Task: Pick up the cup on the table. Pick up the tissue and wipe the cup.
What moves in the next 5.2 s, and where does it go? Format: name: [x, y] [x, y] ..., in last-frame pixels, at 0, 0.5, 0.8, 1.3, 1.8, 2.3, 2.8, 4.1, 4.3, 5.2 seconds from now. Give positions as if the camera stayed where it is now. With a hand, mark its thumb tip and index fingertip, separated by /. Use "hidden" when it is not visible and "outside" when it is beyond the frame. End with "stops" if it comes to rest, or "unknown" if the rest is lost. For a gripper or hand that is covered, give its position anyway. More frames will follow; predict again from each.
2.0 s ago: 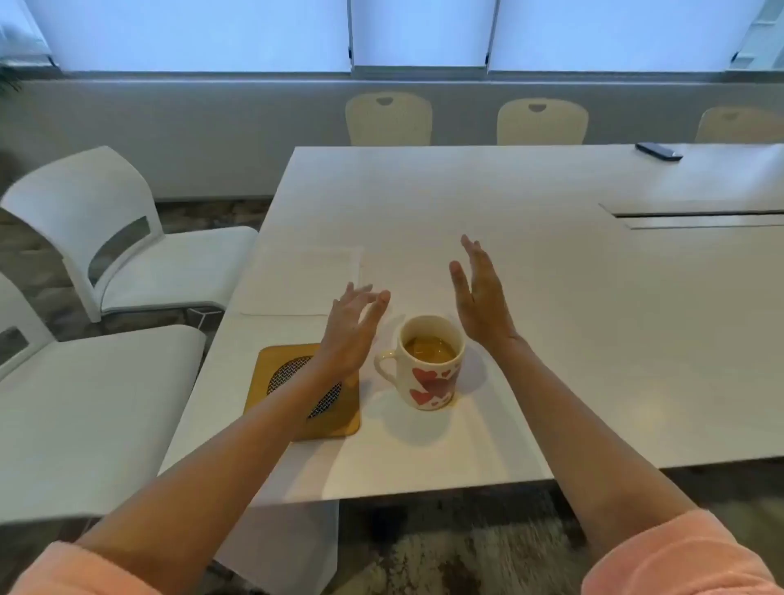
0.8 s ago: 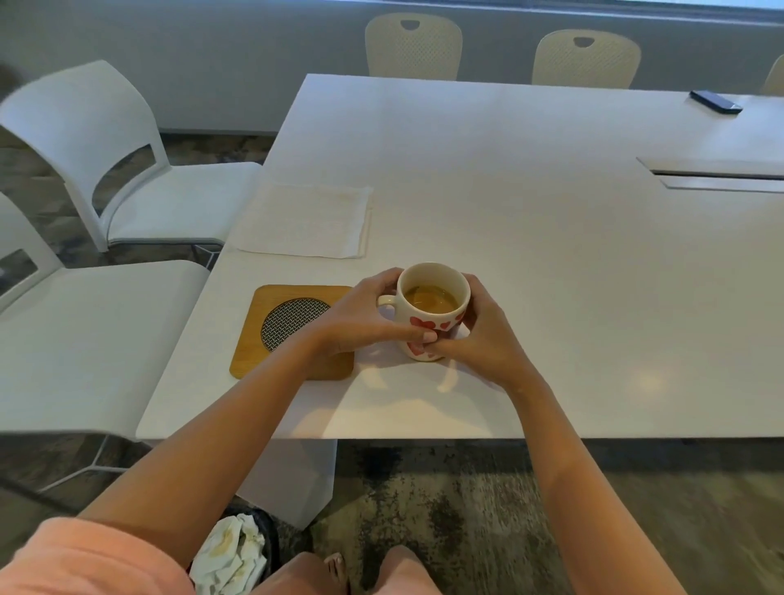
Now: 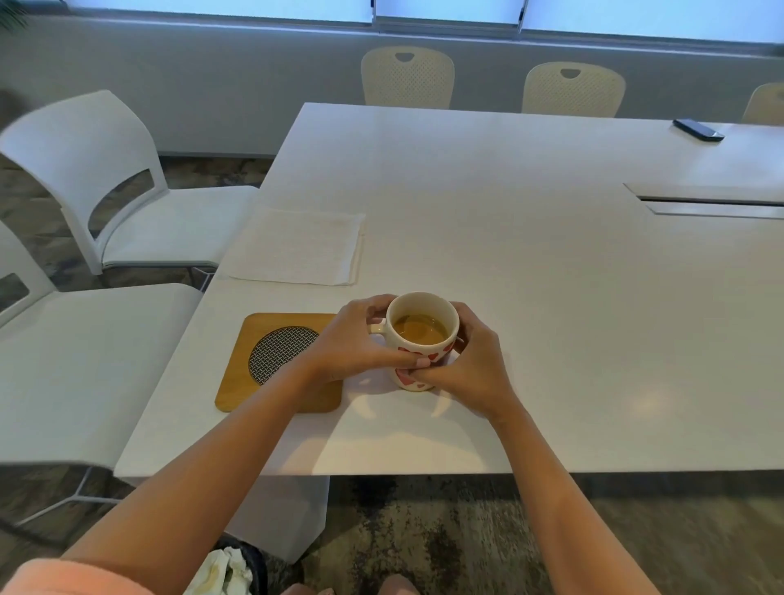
white mug with red hearts: [421, 340] [446, 297] [461, 271] [469, 255] [471, 258] [467, 253] stops
white paper tissue: [295, 247] [295, 247] [295, 247] [295, 247] [295, 247] [295, 247] [295, 247] [293, 243] [296, 241] [311, 185]
left hand: [425, 359]/[419, 307] [438, 310]/[426, 265] [446, 272]/[435, 246] [462, 259]/[444, 235] [463, 261]/[446, 237] [405, 252]/[393, 235] [347, 284]/[327, 266] [348, 269]/[343, 273] [334, 262]/[333, 266] [290, 94]/[302, 108]
right hand: [401, 358]/[429, 301] [425, 321]/[453, 270] [442, 284]/[470, 244] [449, 265]/[474, 233] [453, 270]/[476, 237] [465, 239]/[506, 198] [375, 281]/[356, 263] [381, 287]/[353, 277] [383, 287]/[352, 277] [358, 250]/[357, 230]

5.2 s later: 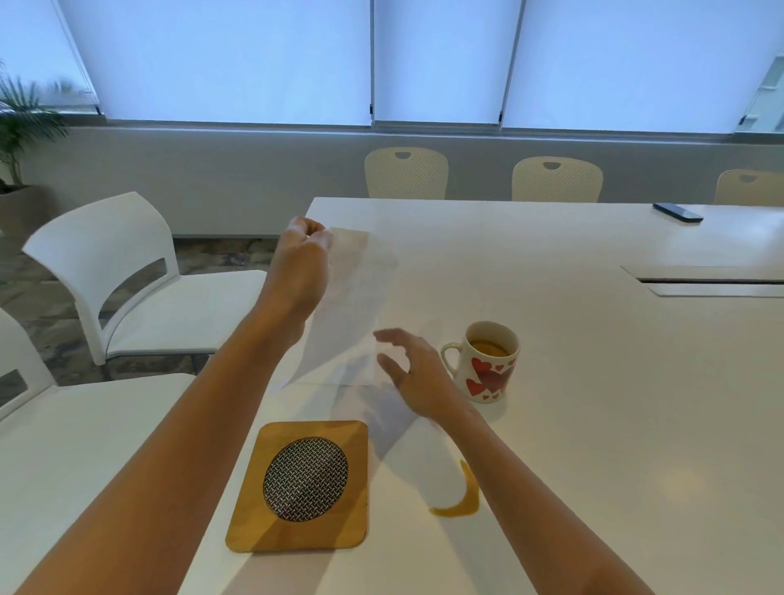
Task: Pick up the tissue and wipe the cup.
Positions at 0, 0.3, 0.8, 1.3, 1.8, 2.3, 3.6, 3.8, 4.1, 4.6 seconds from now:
white paper tissue: [333, 294] [393, 313] [447, 361] [547, 364] [542, 381] [507, 382] [498, 386] [497, 388] [494, 397] [498, 398]
left hand: [320, 223]/[332, 235] [373, 239]/[390, 247] [420, 267]/[449, 269] [472, 300]/[465, 290] [497, 354]/[475, 316] [499, 356]/[477, 321] [499, 356]/[473, 322] [511, 365]/[475, 324] [515, 369]/[477, 334] [517, 361]/[482, 330]
right hand: [378, 355]/[377, 333] [402, 323]/[414, 281] [443, 333]/[443, 325] [566, 347]/[557, 336] [561, 368]/[554, 347] [520, 349]/[503, 345] [515, 367]/[505, 350] [511, 369]/[501, 355] stops

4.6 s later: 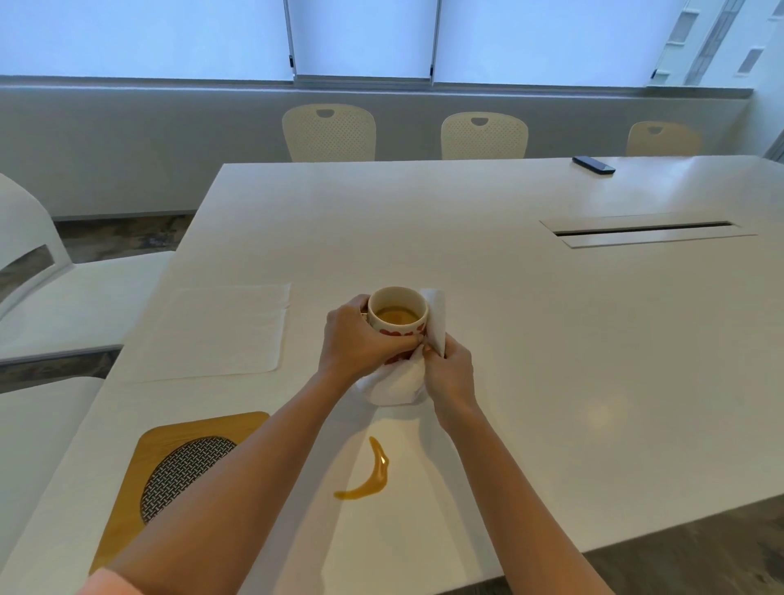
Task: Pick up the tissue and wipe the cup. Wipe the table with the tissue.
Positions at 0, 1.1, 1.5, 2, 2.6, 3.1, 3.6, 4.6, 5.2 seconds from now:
white mug with red hearts: [398, 326] [415, 275] [400, 280] [385, 291] [400, 304] [374, 294] [361, 298] [366, 305] [380, 310]
white paper tissue: [410, 368] [387, 364] [380, 376] [411, 362] [419, 346] [492, 332] [488, 355] [410, 371] [515, 384]
left hand: [422, 329]/[389, 300] [432, 263]/[396, 237] [419, 269]/[381, 244] [405, 278]/[366, 253] [424, 293]/[384, 265] [399, 284]/[359, 262] [383, 284]/[347, 264] [386, 288]/[351, 273] [403, 298]/[367, 281]
right hand: [422, 336]/[411, 330] [393, 337]/[373, 320] [396, 353]/[388, 337] [432, 350]/[422, 338] [428, 323]/[413, 312] [512, 332]/[495, 312] [460, 362]/[454, 325] [389, 398]/[369, 372] [500, 406]/[473, 378]

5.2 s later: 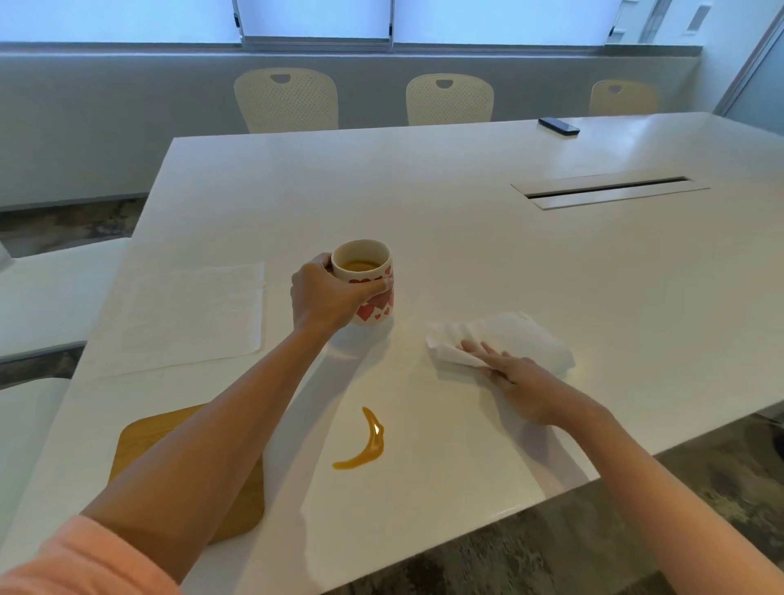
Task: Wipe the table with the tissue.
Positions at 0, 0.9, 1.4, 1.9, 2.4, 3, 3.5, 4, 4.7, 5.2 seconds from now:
white mug with red hearts: [364, 281] [371, 268] [372, 274] [388, 287] [388, 292] stops
white paper tissue: [500, 343] [475, 335] [411, 338] [446, 362] [447, 364] [401, 392] [371, 439] [378, 438] [363, 445] [334, 445]
left hand: [386, 267]/[346, 253] [395, 256]/[353, 241] [397, 260]/[355, 245] [415, 277]/[373, 258] [415, 287]/[371, 265] [355, 275]/[320, 280] [340, 460]/[346, 393] [336, 484]/[346, 406] [346, 466]/[345, 396] [316, 483]/[311, 379]
right hand: [486, 366]/[459, 342] [447, 349]/[431, 325] [381, 368]/[363, 338] [437, 397]/[411, 371] [442, 397]/[417, 371] [384, 413]/[363, 390] [369, 493]/[337, 478] [381, 433]/[394, 386] [353, 449]/[362, 390] [353, 455]/[334, 436]

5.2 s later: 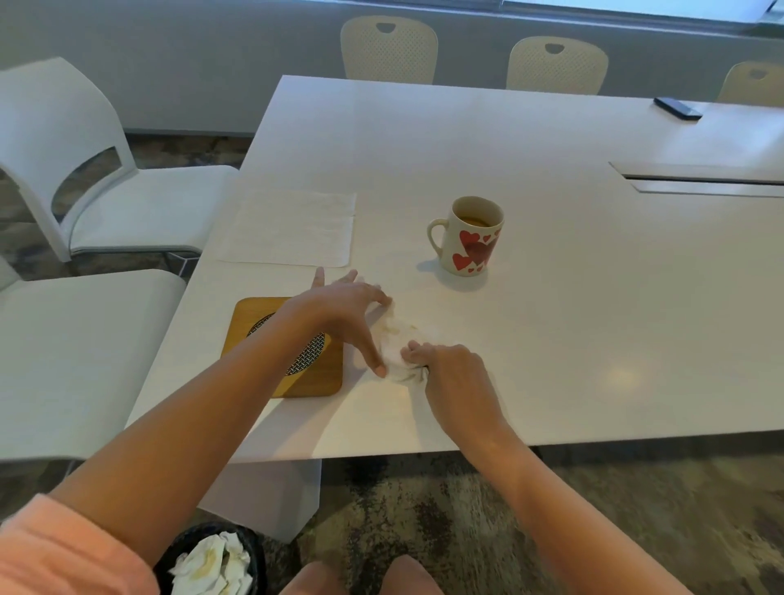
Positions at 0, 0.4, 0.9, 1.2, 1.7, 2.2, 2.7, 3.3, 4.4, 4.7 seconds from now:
white paper tissue: [404, 350] [419, 325] [410, 334] [407, 371] [472, 355] [425, 346] [437, 378] [411, 374] [449, 394] [405, 394]
left hand: [386, 374]/[389, 297] [379, 377]/[387, 298] [424, 292]/[378, 291] [440, 286]/[381, 291] [426, 274]/[373, 292] [423, 274]/[371, 294] [412, 275]/[368, 298] [407, 282]/[367, 303] [402, 285]/[375, 304] [398, 278]/[374, 306]
right hand: [420, 361]/[405, 343] [440, 330]/[424, 315] [436, 353]/[402, 327] [440, 380]/[394, 366] [501, 365]/[470, 352] [447, 361]/[413, 331] [481, 396]/[432, 366] [438, 395]/[393, 349] [475, 426]/[441, 358] [446, 415]/[384, 393]

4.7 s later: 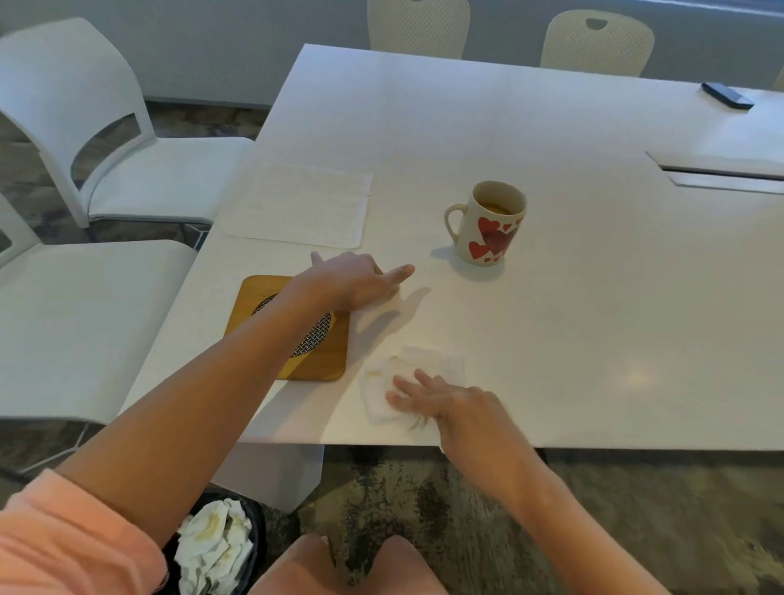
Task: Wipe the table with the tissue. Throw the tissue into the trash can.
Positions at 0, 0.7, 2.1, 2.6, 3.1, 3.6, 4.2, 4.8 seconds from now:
white paper tissue: [409, 385] [472, 310] [431, 369] [458, 344] [422, 332] [305, 342] [66, 503] [156, 556]
left hand: [409, 264]/[384, 292] [404, 270]/[387, 293] [412, 266]/[390, 296] [449, 263]/[444, 334] [431, 321]/[421, 320] [304, 330]/[303, 321] [50, 497]/[45, 487] [97, 542]/[46, 530]
right hand: [450, 409]/[387, 382] [493, 325]/[466, 302] [436, 387]/[429, 364] [459, 360]/[452, 332] [436, 312]/[433, 309] [320, 326]/[324, 319] [255, 322]/[254, 309] [282, 311]/[280, 288]

